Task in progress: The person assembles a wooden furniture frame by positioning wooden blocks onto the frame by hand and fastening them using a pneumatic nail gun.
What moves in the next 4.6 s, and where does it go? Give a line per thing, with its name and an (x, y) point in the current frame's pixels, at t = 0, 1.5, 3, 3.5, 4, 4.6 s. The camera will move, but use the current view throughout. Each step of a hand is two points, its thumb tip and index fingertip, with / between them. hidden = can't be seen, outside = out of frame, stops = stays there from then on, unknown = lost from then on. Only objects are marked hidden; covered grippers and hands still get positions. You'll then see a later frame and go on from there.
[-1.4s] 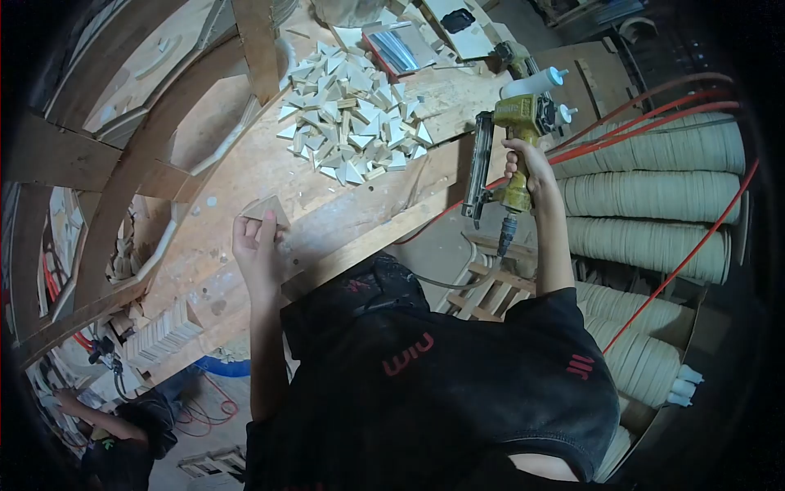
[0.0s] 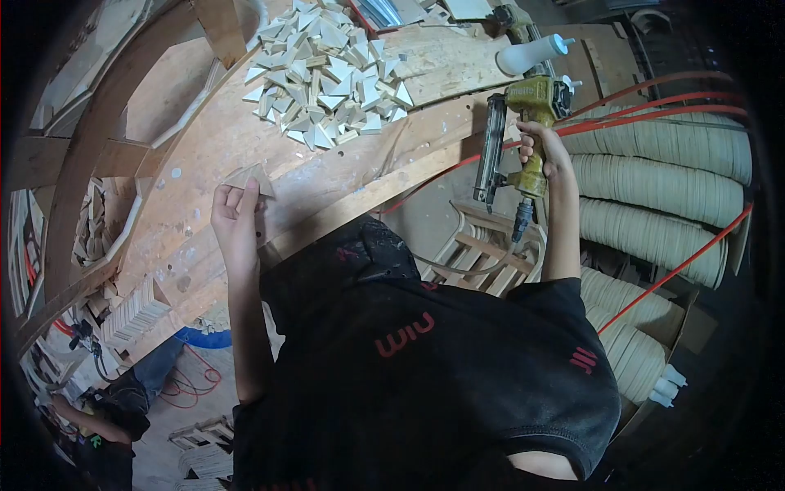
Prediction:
yellow-green pneumatic nail gun: (527, 117) outside hidden hidden hidden (308, 179)
right hand: (521, 124)/(522, 127) outside unknown

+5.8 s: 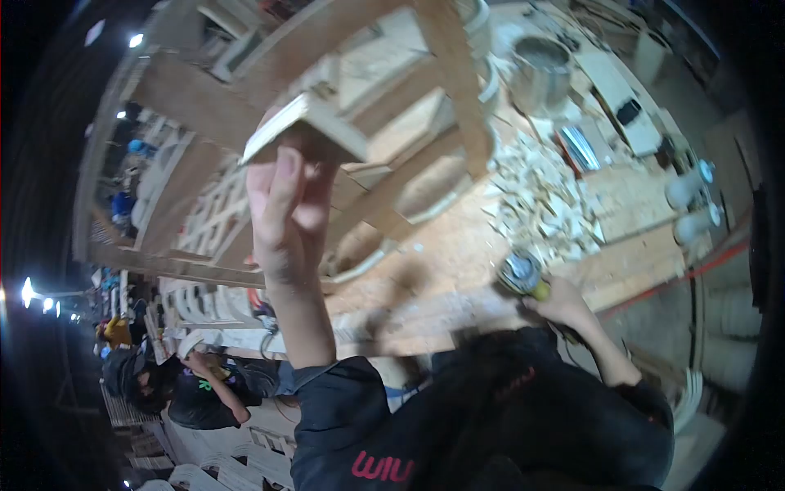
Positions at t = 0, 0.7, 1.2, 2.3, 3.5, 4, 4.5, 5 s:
yellow-green pneumatic nail gun: (524, 276) (517, 284) (502, 282) (522, 277) (519, 249) stops
large triangular plywood block: (304, 130) (466, 312) (463, 313) (476, 308) (448, 312) stops
left hand: (277, 166)/(289, 107) (457, 322)/(452, 314) (457, 322)/(452, 314) (463, 322)/(454, 311) (447, 319)/(437, 314) stops
right hand: (526, 305)/(537, 284) (515, 301)/(528, 304) (506, 297)/(518, 297) (524, 296)/(524, 294) (517, 262)/(520, 263) (521, 264)/(532, 268) stops

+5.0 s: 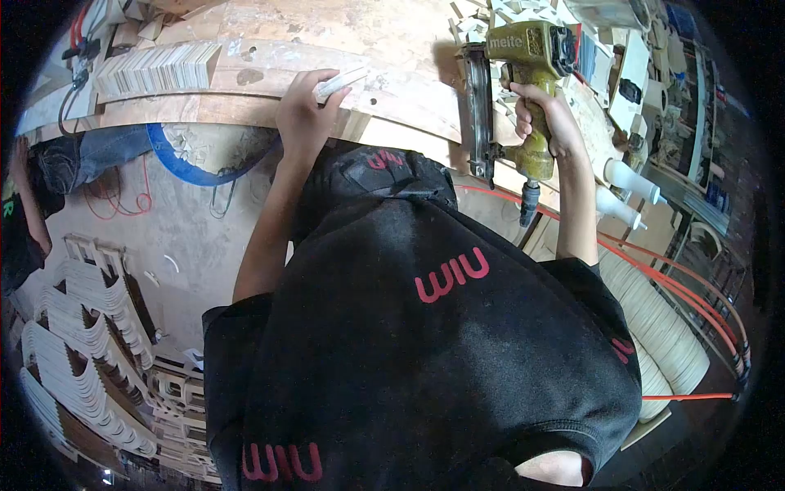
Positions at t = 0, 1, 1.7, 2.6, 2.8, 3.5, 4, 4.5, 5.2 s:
yellow-green pneumatic nail gun: (522, 74) (570, 52) (613, 57) (666, 349) (636, 373) (605, 378) (594, 350) (598, 338) (621, 330)
left hand: (344, 91)/(331, 75) (458, 159)/(474, 123) (477, 182)/(482, 158) (461, 217)/(458, 213) (465, 233)/(462, 227) (459, 238)/(457, 234) (562, 77)/(555, 71) (592, 54)/(592, 54) (599, 53)/(596, 42)
right hand: (516, 87)/(514, 94) (591, 71)/(544, 24) (630, 85)/(581, 25) (660, 342)/(664, 325) (630, 365)/(635, 353) (604, 369)/(607, 363) (591, 343)/(596, 337) (595, 338)/(589, 341) (616, 331)/(606, 336)

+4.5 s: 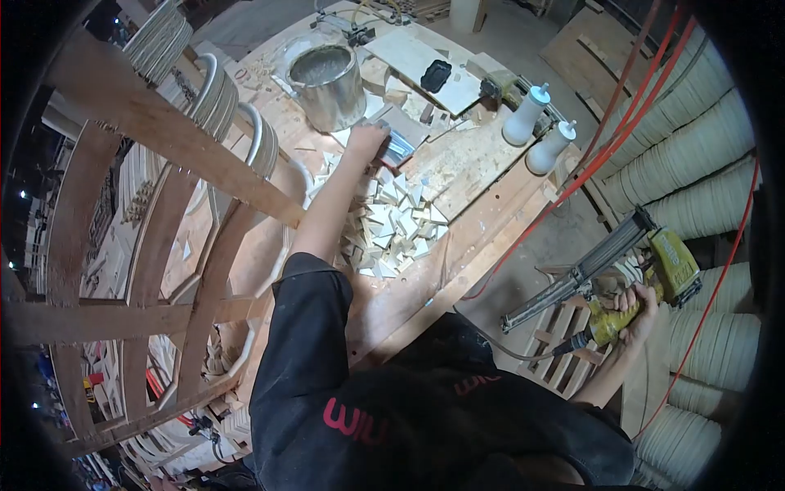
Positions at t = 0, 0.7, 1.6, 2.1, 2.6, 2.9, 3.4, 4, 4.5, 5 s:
yellow-green pneumatic nail gun: (644, 276) (646, 252) (558, 204) (502, 202) (476, 213) (473, 214) (464, 214) (433, 239) (372, 281) (361, 292)
strip of metal nails: hidden (375, 126) (491, 190) (424, 190) (391, 208) (387, 211) (371, 230) hidden hidden hidden
left hand: (380, 138)/(382, 137) (378, 133)/(368, 129) (483, 209)/(473, 197) (417, 218)/(411, 205) (397, 240)/(391, 213) (391, 240)/(390, 217) (406, 322)/(378, 243) (356, 321)/(345, 280) (278, 313)/(253, 306) (275, 321)/(257, 299)
right hand: (642, 281)/(638, 293) (643, 261)/(638, 279) (565, 230)/(534, 182) (512, 228)/(465, 189) (493, 238)/(437, 203) (494, 244)/(430, 208) (488, 242)/(421, 207) (464, 273)/(388, 244) (416, 330)/(439, 323) (395, 328)/(402, 316)

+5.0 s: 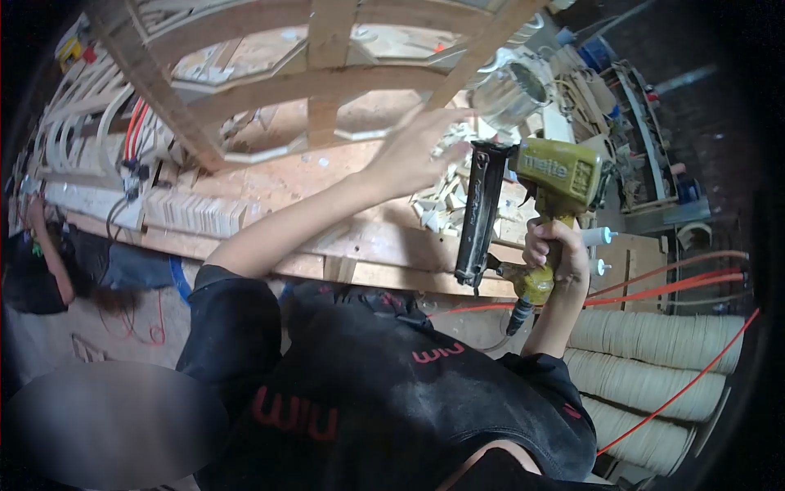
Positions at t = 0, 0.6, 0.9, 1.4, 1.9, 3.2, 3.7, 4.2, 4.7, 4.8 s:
yellow-green pneumatic nail gun: (546, 190) (453, 235) (450, 232) (453, 231) (522, 156) outside outside outside outside outside
large triangular plywood block: hidden (385, 131) outside outside outside hidden hidden hidden hidden hidden
left hand: (465, 144)/(467, 122) (372, 150)/(368, 126) outside outside outside outside outside outside outside outside
right hand: (540, 226)/(540, 227) (450, 254)/(452, 256) (448, 254)/(449, 247) (451, 254)/(448, 241) (518, 180)/(544, 146) (507, 9)/outside (503, 11)/outside outside outside outside

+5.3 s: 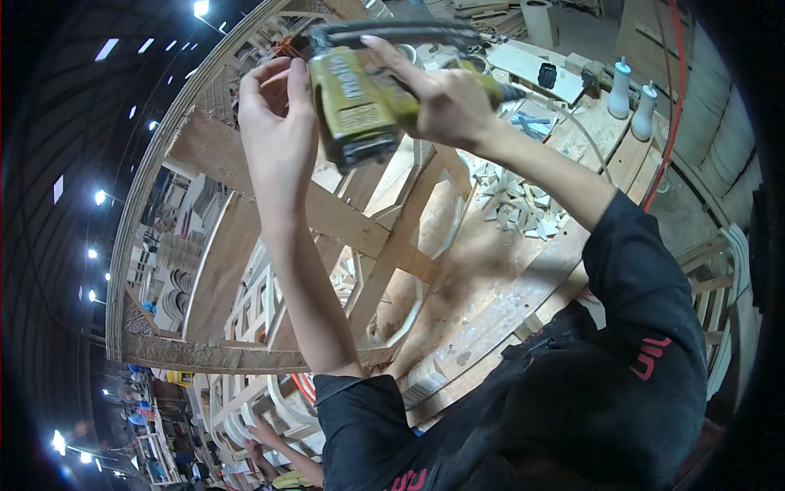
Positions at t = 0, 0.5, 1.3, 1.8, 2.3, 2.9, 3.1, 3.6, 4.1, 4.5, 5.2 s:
yellow-green pneumatic nail gun: (374, 96) (574, 123) (583, 130) stops
curved wooden furniture frame: (334, 218) (334, 218) (327, 224) (318, 178) (332, 122) (319, 130) (321, 135) (318, 175) (349, 175) stops
small triangular wooden block: hidden hidden hidden hidden hidden hidden hidden hidden hidden (500, 216) (462, 212)
left hand: (303, 63)/(291, 65) (451, 264)/(454, 264) (392, 270)/(397, 265) (360, 258)/(381, 266) (265, 183)/(277, 180) (301, 185)/(312, 180) (303, 192)/(313, 190) (304, 226)/(313, 230) (442, 257)/(441, 255) (507, 217)/(493, 217) (466, 205)/(458, 208)
right hand: (397, 112)/(376, 37) (585, 136)/(577, 100) (478, 110)/(470, 96) (428, 106)/(431, 108) (371, 130)/(372, 138) (356, 139)/(361, 136) (357, 143)/(366, 142) (347, 206)/(354, 200) (466, 171)/(458, 160) (526, 205)/(519, 196) (517, 198)/(510, 188)

